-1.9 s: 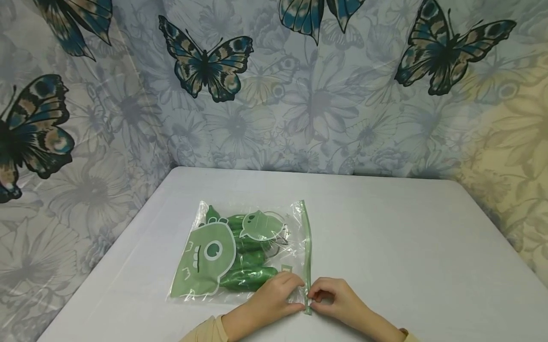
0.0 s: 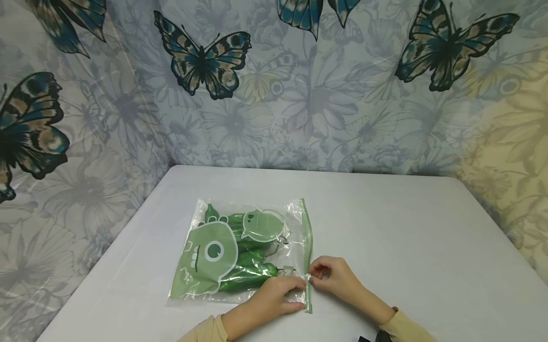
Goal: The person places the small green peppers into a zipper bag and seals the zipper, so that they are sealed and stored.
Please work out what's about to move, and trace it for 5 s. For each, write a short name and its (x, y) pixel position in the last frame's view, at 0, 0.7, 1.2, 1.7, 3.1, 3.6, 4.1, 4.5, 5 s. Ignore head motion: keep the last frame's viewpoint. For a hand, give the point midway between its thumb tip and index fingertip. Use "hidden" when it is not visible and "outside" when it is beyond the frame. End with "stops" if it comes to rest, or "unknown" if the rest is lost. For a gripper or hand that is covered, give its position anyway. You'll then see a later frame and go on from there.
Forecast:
right hand: (318, 278) (318, 268) (317, 260) (315, 258) (314, 236) (311, 242) (311, 235) stops

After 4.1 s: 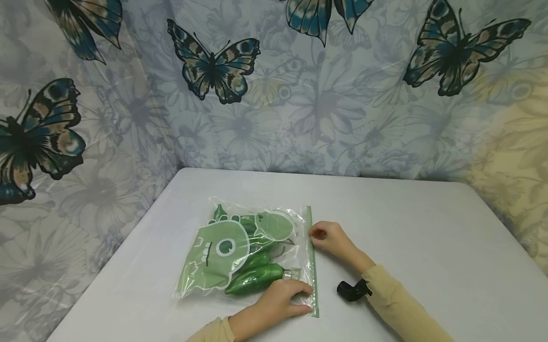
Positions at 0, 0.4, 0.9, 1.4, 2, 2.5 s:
right hand: (317, 238) (317, 234) (317, 236) (315, 235) (317, 228) (319, 218)

